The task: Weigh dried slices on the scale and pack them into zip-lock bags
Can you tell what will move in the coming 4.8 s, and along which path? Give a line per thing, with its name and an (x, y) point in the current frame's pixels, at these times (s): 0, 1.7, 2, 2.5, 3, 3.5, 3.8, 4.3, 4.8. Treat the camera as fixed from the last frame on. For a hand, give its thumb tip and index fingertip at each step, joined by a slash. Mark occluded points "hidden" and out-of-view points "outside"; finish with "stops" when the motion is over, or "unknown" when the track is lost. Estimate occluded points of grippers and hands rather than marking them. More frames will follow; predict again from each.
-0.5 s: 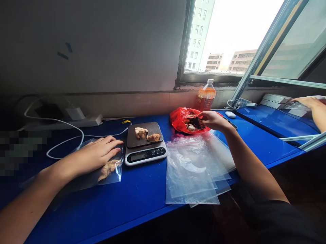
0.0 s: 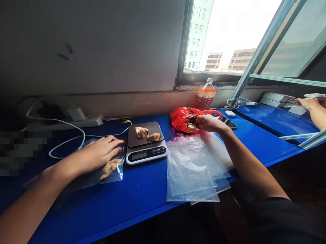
small dried slice: hidden hidden hidden hidden hidden hidden (160, 125) (152, 130) (152, 130)
right hand: (201, 127)/(201, 129) (196, 117)/(196, 120) (192, 119)/(195, 118) (189, 122)/(188, 122) (187, 120)/(188, 123) (185, 116)/(187, 115) (161, 124)/(161, 123) (172, 132)/(174, 134) (176, 146)/(175, 143)

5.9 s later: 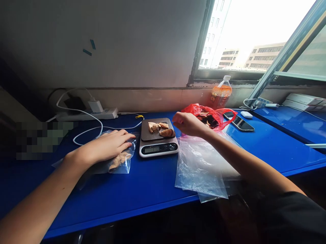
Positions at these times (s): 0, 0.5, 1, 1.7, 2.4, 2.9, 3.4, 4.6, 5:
small dried slice: (164, 125) (163, 123) (208, 104) hidden hidden hidden hidden hidden hidden
left hand: (132, 142)/(135, 138) (133, 143)/(136, 139) (164, 120)/(165, 115) (184, 116)/(187, 114) (187, 113)/(191, 113) (189, 112)/(194, 113) (189, 115)/(194, 116) (162, 121)/(163, 121) (159, 115)/(164, 115)
right hand: (175, 125)/(173, 124) (164, 123)/(161, 120) (211, 106)/(207, 101) (197, 123)/(196, 127) (192, 122)/(191, 123) (188, 120)/(188, 120) (194, 119)/(190, 120) (185, 127)/(184, 130) (191, 127)/(190, 131)

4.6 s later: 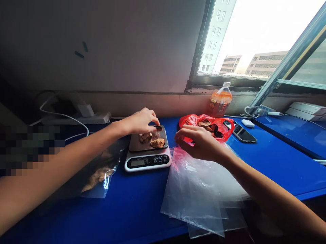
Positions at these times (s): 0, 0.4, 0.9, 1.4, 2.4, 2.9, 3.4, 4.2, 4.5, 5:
tan oval dried slice: (158, 143) (158, 143) (158, 143) (158, 143) (158, 143) (158, 143) (158, 143) (156, 207) (160, 227) (165, 233)
clear zip-lock bag: (192, 191) (192, 191) (192, 191) (191, 191) outside outside outside outside outside outside
left hand: (155, 129)/(158, 128) (151, 123)/(158, 123) (126, 137)/(128, 139) (130, 139)/(132, 143) (142, 201)/(147, 213) (140, 209)/(137, 215) (130, 201)/(130, 215) (141, 187)/(145, 194) (140, 192)/(144, 199) (141, 185)/(146, 192)
right hand: (178, 139)/(176, 142) (184, 140)/(183, 145) (192, 152)/(191, 152) (192, 151)/(193, 157) (167, 219)/(167, 231) (160, 189)/(162, 192) (163, 149)/(158, 139) (158, 148)/(155, 147) (155, 131)/(152, 125) (151, 171)/(152, 168)

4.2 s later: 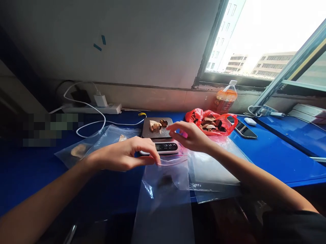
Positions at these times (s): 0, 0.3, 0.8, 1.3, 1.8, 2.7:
pale dried slice: (155, 126) (155, 126) (155, 126) (156, 123) (161, 175) (178, 186)
tan oval dried slice: (165, 184) (169, 199) (173, 204) (170, 205) (159, 210) (189, 203)
clear zip-lock bag: (164, 202) (165, 202) (155, 206) (152, 202) (147, 196) (176, 190)
left hand: (157, 163)/(160, 169) (156, 166)/(159, 172) (157, 161)/(161, 166) (152, 155)/(156, 160) (158, 148)/(158, 153) (162, 148)/(170, 137)
right hand: (169, 135)/(166, 134) (163, 122)/(161, 117) (167, 149)/(166, 149) (156, 124)/(157, 125) (165, 148)/(171, 154) (169, 146)/(167, 147)

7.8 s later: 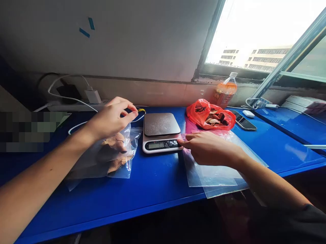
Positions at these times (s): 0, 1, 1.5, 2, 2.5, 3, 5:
dark curled dried slice: hidden hidden hidden hidden (222, 98) (173, 129) (153, 121)
left hand: (135, 112)/(135, 113) (134, 123)/(133, 124) (131, 126)/(130, 123) (120, 124)/(122, 120) (129, 130)/(129, 125) (137, 129)/(136, 124) (134, 124)/(131, 122)

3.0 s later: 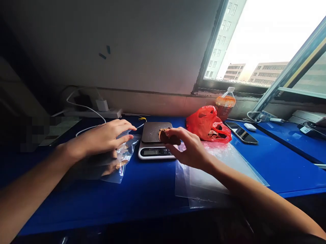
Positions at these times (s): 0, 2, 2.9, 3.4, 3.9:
dark curled dried slice: (170, 138) (151, 130) stops

